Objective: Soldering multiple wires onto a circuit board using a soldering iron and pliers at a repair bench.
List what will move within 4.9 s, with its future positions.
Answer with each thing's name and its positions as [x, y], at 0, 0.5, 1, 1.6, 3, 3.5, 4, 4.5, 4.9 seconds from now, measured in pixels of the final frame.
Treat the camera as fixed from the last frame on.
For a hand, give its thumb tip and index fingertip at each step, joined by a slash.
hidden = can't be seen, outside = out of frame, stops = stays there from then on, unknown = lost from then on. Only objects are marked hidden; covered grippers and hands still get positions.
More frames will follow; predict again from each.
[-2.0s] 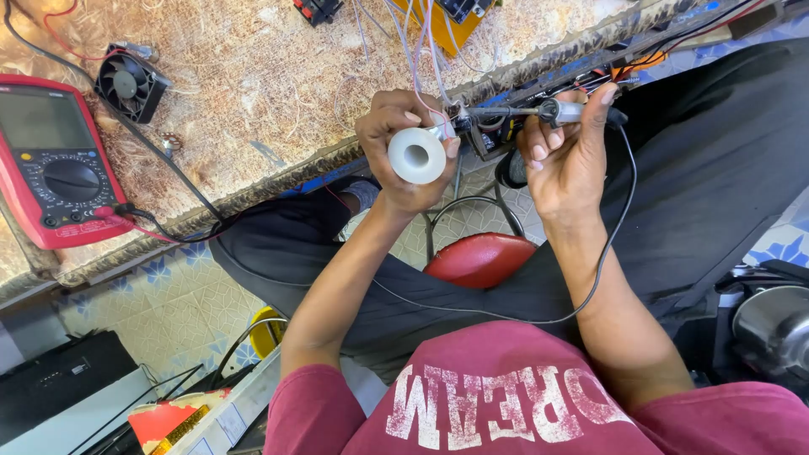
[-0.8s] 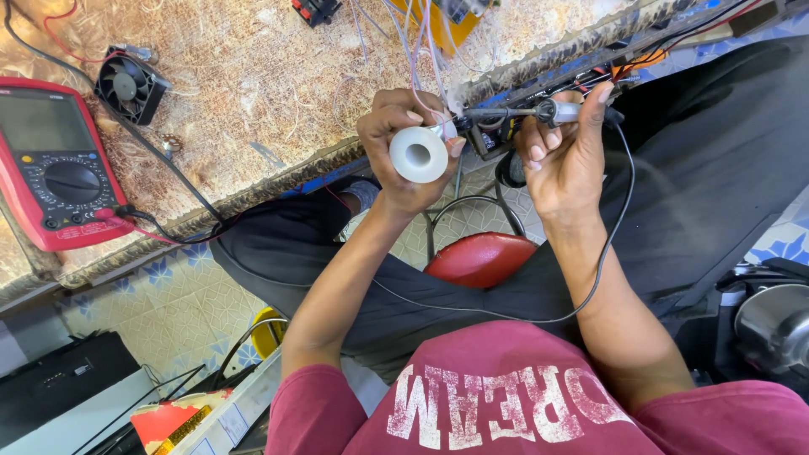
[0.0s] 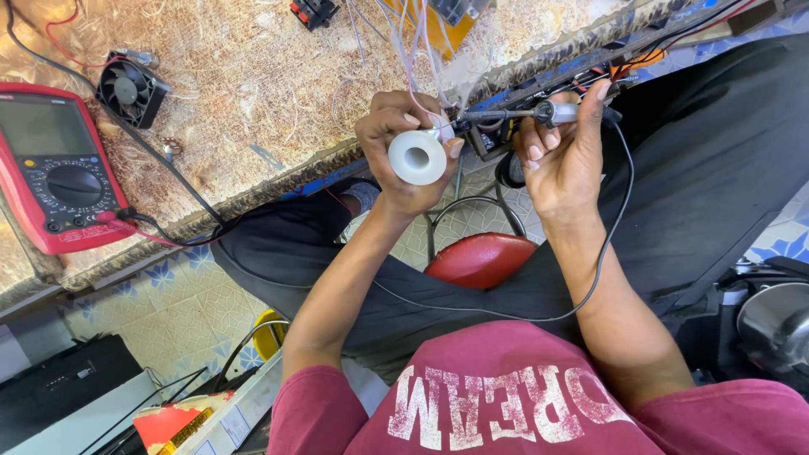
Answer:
soldering iron with clear handle: [555, 112] [572, 111] [665, 96] [575, 163] [633, 133] [609, 113] [599, 111] stops
white solder wire spool: [417, 157] [421, 165] [457, 220] [477, 227] [386, 168] [409, 164] [406, 161] stops
left hand: [453, 139]/[407, 126] [459, 144]/[429, 138] [503, 208]/[464, 193] [529, 236]/[489, 203] [416, 136]/[404, 139] [442, 124]/[424, 131] [440, 122]/[420, 129] stops
right hand: [607, 90]/[557, 106] [626, 88]/[574, 104] [680, 131]/[700, 79] [512, 199]/[547, 195] [690, 161]/[655, 136] [666, 111]/[626, 101] [651, 108]/[610, 99] stops

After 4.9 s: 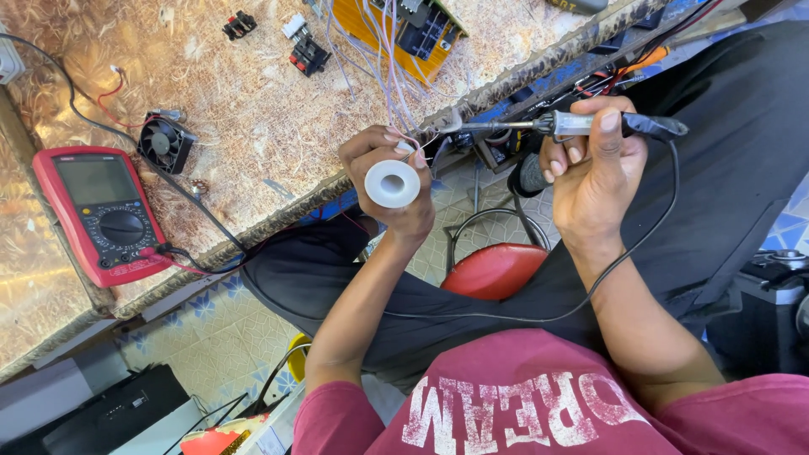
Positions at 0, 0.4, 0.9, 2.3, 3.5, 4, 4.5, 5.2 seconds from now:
soldering iron with clear handle: [565, 124] [567, 124] [568, 123] hidden [324, 160] [376, 136] [350, 130] [280, 144]
white solder wire spool: [392, 185] [390, 187] [386, 186] [318, 76] [295, 110] stops
orange-handled cutting pliers: [575, 5] [575, 5] [575, 5] [575, 5] [575, 5] [575, 5] outside outside
small potentiometer with thin white wires: [461, 140] [461, 140] [461, 140] [461, 140] hidden [451, 135] [421, 157] [371, 193]
left hand: [419, 149]/[402, 154] [417, 154]/[403, 157] [416, 154]/[400, 156] [296, 87]/[308, 57] [375, 161]/[351, 165] [424, 133]/[429, 129] [403, 124]/[408, 131] [339, 117]/[340, 111]

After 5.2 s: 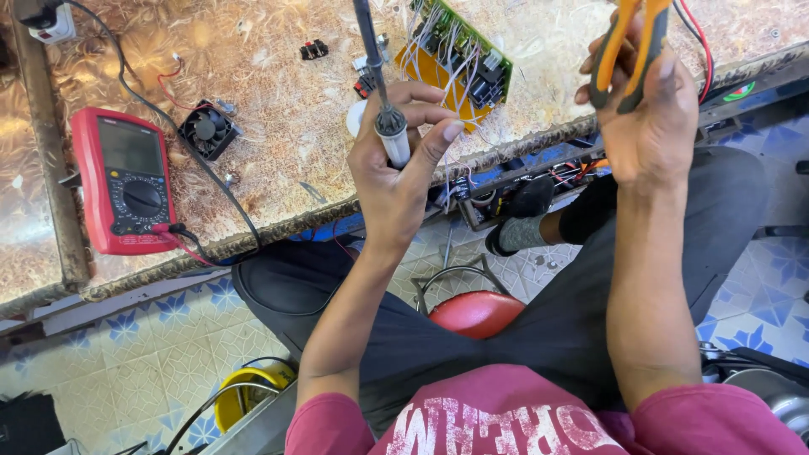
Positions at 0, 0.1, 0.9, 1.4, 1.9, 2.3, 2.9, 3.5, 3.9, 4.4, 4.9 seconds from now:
soldering iron with clear handle: [393, 134] [399, 130] [415, 126] [416, 127] [417, 128] [417, 128] [416, 128] [423, 123] [422, 128] stops
orange-handled cutting pliers: [628, 44] [633, 68] [494, 152] [495, 154] [496, 154] [496, 154] [497, 154] [515, 144] [498, 150] stops
left hand: [452, 121]/[449, 119] [455, 122]/[452, 128] [474, 124]/[473, 115] [469, 127]/[468, 122] [461, 130]/[463, 125] [463, 129]/[465, 123] [461, 128]/[464, 122] [467, 125]/[471, 121] [465, 125]/[470, 121] [471, 127]/[476, 121] [471, 127]/[474, 120]
right hand: [657, 64]/[617, 24] [596, 107]/[583, 68] [462, 162]/[471, 150] [474, 170]/[481, 158] [474, 170]/[485, 157] [472, 169]/[488, 154] [473, 169]/[493, 161] [481, 149]/[490, 163] [479, 154]/[495, 131] [482, 151]/[498, 138] [486, 149]/[504, 148]

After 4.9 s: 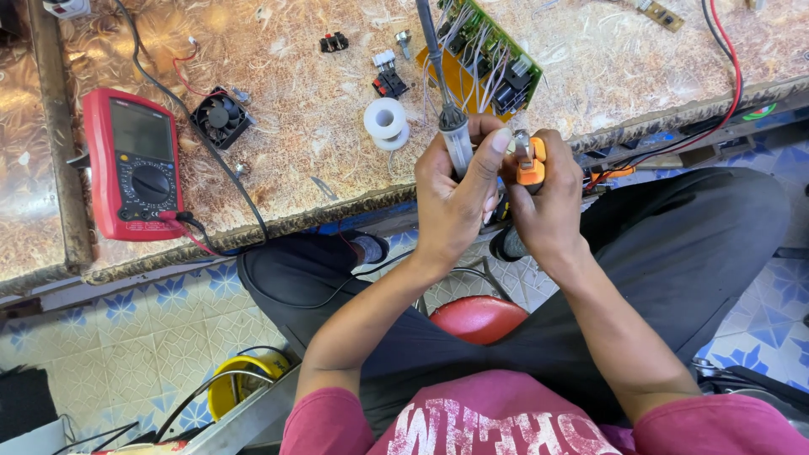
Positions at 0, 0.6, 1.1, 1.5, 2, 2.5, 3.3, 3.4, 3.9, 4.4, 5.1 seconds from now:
soldering iron with clear handle: [455, 135] [447, 133] [400, 119] [427, 152] [538, 155] [782, 119] [663, 138] [649, 143] [625, 143] [552, 157] [578, 175]
orange-handled cutting pliers: [528, 161] [581, 133] [590, 82] [598, 92] stops
small potentiometer with thin white wires: hidden hidden [471, 196] [471, 196] [471, 196] [471, 196] [471, 196] [471, 196] [471, 196] [474, 194] [491, 197]
left hand: [501, 136]/[504, 128] [488, 129]/[498, 116] [425, 113]/[462, 107] [447, 151]/[502, 130] [505, 191]/[549, 158] [485, 135]/[499, 140] [505, 138]/[496, 148] [490, 136]/[486, 145] [443, 133]/[445, 134] [459, 134]/[456, 129] [496, 138]/[487, 126]
right hand: [508, 158]/[526, 157] [543, 125]/[567, 136] [575, 108]/[611, 66] [512, 196]/[522, 199] [514, 225]/[520, 214] [735, 200]/[776, 158] [602, 202]/[607, 189] [591, 205]/[592, 193] [560, 201]/[559, 184] [482, 204]/[483, 195] [490, 201]/[501, 202]

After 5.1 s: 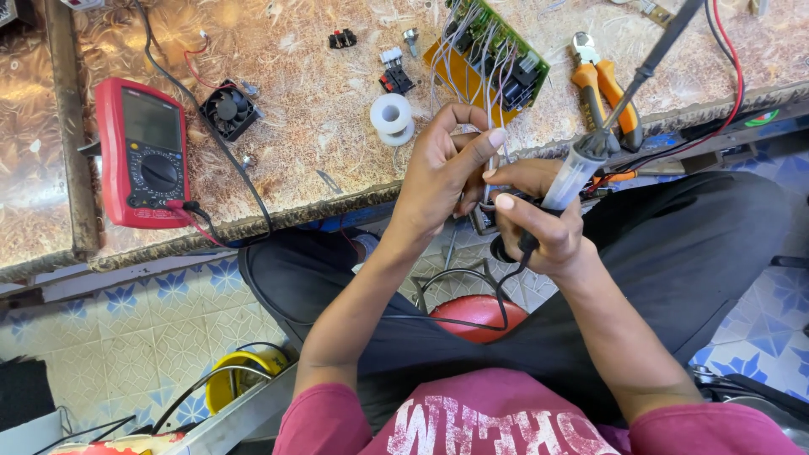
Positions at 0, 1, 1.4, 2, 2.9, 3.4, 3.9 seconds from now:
soldering iron with clear handle: [579, 169] [688, 120] [673, 118] [644, 126] [613, 124] [591, 129] [614, 119]
small potentiometer with thin white wires: [493, 192] [555, 175] [548, 169] [543, 185] stops
left hand: [499, 134]/[491, 122] [543, 177]/[560, 166] [540, 181]/[559, 172] [533, 177]/[544, 174] [532, 179]/[546, 177] [534, 183]/[545, 179] [532, 179]/[541, 170]
right hand: [492, 195]/[502, 195] [560, 167]/[608, 157] [550, 162]/[593, 150] [544, 171]/[561, 168] [542, 177]/[547, 178] [537, 186]/[543, 190] [543, 177]/[557, 171]

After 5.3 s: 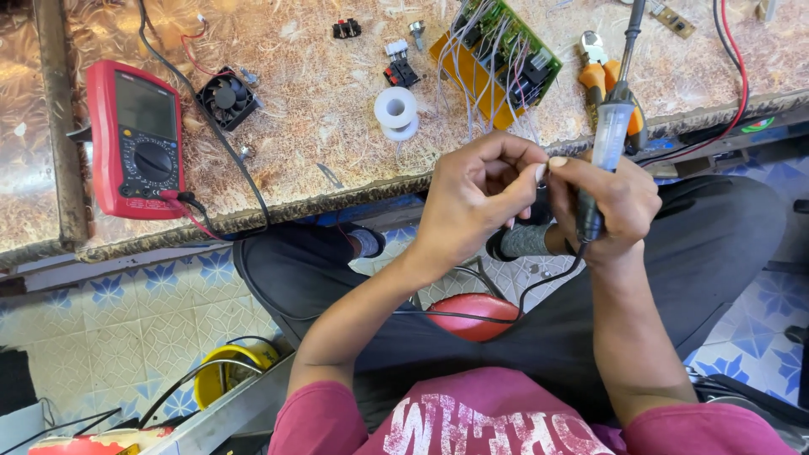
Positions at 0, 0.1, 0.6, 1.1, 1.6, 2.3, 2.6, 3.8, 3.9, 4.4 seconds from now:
soldering iron with clear handle: [612, 126] [610, 131] [609, 141] [642, 139] [591, 155] [543, 158] [536, 157] [523, 151] [528, 153] [465, 160]
small potentiometer with thin white wires: [544, 178] [545, 177] [543, 177] [567, 175] [531, 174] hidden hidden [529, 185] [533, 186] [557, 159]
left hand: [538, 172]/[546, 162] [540, 170]/[546, 161] [533, 163]/[540, 157] [544, 159]/[551, 124] [553, 178]/[548, 151] [549, 187]/[539, 164] [539, 178]/[528, 166] [532, 166]/[533, 161] [535, 170]/[536, 163] [541, 162]/[502, 175]
right hand: [551, 165]/[555, 162] [554, 162]/[551, 162] [550, 174]/[548, 172] [572, 177]/[570, 173] [543, 182]/[530, 188] [520, 198]/[516, 209] [514, 207]/[513, 212] [530, 180]/[535, 182] [539, 179]/[538, 184] [583, 161]/[577, 156]

